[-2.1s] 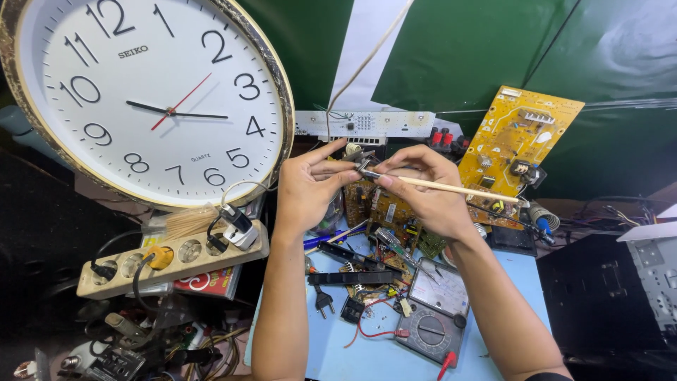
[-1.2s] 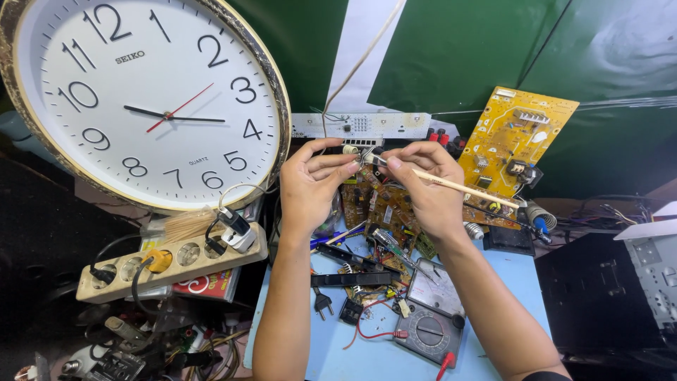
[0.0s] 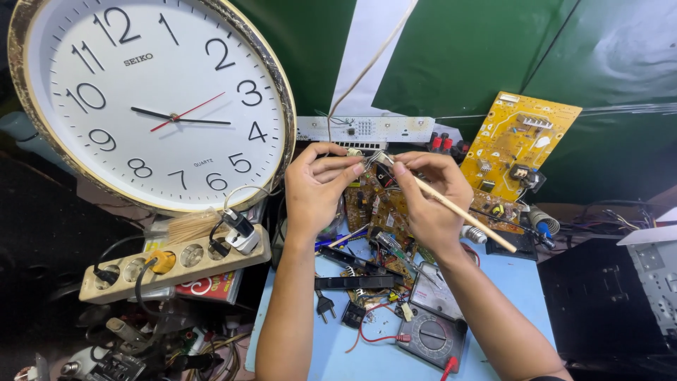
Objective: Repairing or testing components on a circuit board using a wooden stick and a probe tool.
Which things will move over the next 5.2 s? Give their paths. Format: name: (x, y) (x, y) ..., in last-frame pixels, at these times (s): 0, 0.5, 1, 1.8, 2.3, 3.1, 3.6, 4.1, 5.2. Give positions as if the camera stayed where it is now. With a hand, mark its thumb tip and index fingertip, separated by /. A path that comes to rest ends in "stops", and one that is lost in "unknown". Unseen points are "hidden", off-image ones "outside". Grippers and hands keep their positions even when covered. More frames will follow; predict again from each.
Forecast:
wooden-handled brush: (449, 203) (438, 208) (428, 210) (427, 208) (423, 198) (428, 191) (450, 209) (447, 210) (432, 212)
small brown circuit board: (391, 214) (392, 213) (388, 213) (386, 215) (382, 221) (379, 222) (371, 219) (388, 215) (371, 221)
left hand: (365, 165)/(348, 149) (360, 167)/(346, 153) (360, 168)/(344, 150) (351, 161)/(336, 149) (367, 165)/(356, 146) (372, 169)/(371, 155) (366, 168)/(360, 154) (361, 169)/(362, 157) (365, 171)/(367, 161)
right hand: (397, 164)/(406, 164) (402, 163)/(411, 161) (380, 178)/(397, 169) (376, 175)/(384, 171) (375, 183)/(372, 179) (380, 188)/(376, 186) (403, 169)/(383, 178) (404, 172)/(380, 188) (376, 182)/(378, 182)

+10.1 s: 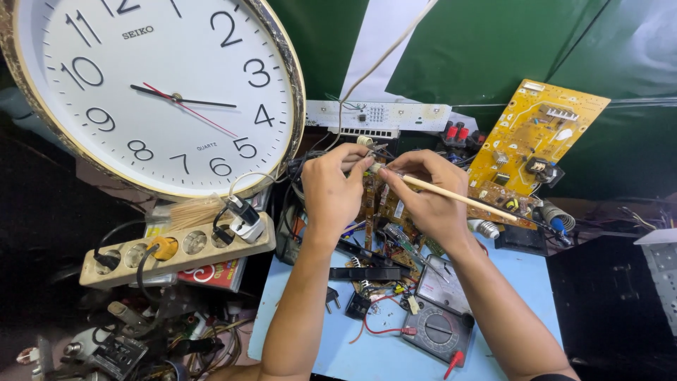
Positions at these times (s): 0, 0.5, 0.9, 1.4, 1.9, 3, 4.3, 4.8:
wooden-handled brush: (444, 193) (445, 195) (440, 199) (445, 196) (415, 219) (428, 223) (424, 219) (433, 221)
small brown circuit board: (383, 215) (382, 212) (382, 214) (377, 215) (381, 221) (395, 214) stops
metal tweezers: (368, 153) (369, 154) (370, 154) (368, 152) (374, 157) (379, 177) stops
left hand: (368, 159)/(370, 153) (369, 161)/(371, 155) (370, 161)/(371, 155) (372, 160)/(368, 155) (387, 167)/(379, 162) (384, 182)/(384, 176) (378, 189)/(379, 181) (380, 189)/(386, 181)
right hand: (384, 170)/(393, 163) (384, 170)/(393, 164) (385, 169)/(394, 162) (385, 176)/(389, 169) (381, 192)/(384, 175) (391, 205)/(383, 190) (389, 201)/(386, 195) (393, 208)/(388, 198)

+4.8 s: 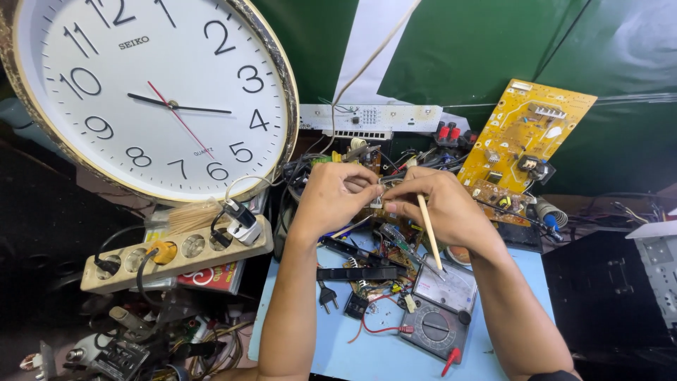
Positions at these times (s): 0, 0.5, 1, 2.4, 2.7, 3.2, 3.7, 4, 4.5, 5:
wooden-handled brush: (426, 220) (433, 219) (427, 218) (410, 223) (417, 218) (414, 219) stops
metal tweezers: (374, 181) (373, 168) (367, 155) (363, 153) stops
left hand: (374, 190)/(380, 182) (371, 179)/(374, 159) (373, 189)/(371, 156) (371, 182)/(367, 154) (370, 181)/(366, 149) (363, 177)/(358, 148) (368, 182)/(367, 150) stops
right hand: (388, 208)/(383, 198) (390, 203)/(385, 189) (381, 196)/(382, 186) (379, 187)/(375, 181) (380, 189)/(376, 183) (379, 190)/(378, 181) (384, 191)/(382, 184) (382, 192)/(380, 184) (380, 195)/(377, 185) (375, 193)/(372, 184)

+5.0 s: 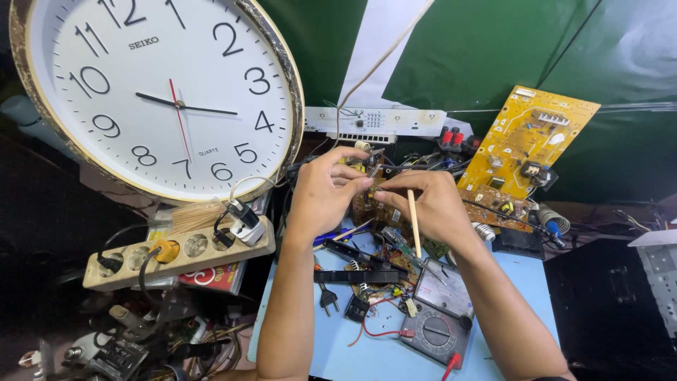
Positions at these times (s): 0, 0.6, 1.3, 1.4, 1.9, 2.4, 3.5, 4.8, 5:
wooden-handled brush: (414, 220) (415, 224) (417, 219) (410, 203) hidden hidden (409, 236) stops
clear tester screwdriver: (402, 247) (402, 247) (402, 247) (402, 247) hidden hidden (451, 156) (448, 159) (445, 158)
small brown circuit board: (388, 210) (384, 208) (406, 212) stops
metal tweezers: (366, 156) (370, 160) (350, 143) (348, 142) (356, 153) (360, 154) (379, 164) (385, 171) (384, 171)
left hand: (368, 182)/(368, 155) (372, 177)/(370, 155) (344, 150)/(335, 131) (342, 146)/(333, 137) (356, 159)/(340, 142) (357, 160)/(350, 150) (378, 177)/(371, 161) (376, 180)/(381, 167) (375, 181)/(380, 169)
right hand: (378, 195)/(376, 186) (377, 189)/(376, 181) (394, 225)/(398, 238) (397, 221)/(403, 231) (393, 234)/(400, 226) (395, 247)/(401, 234) (485, 152)/(491, 132) (462, 148)/(455, 144) (459, 147)/(452, 143)

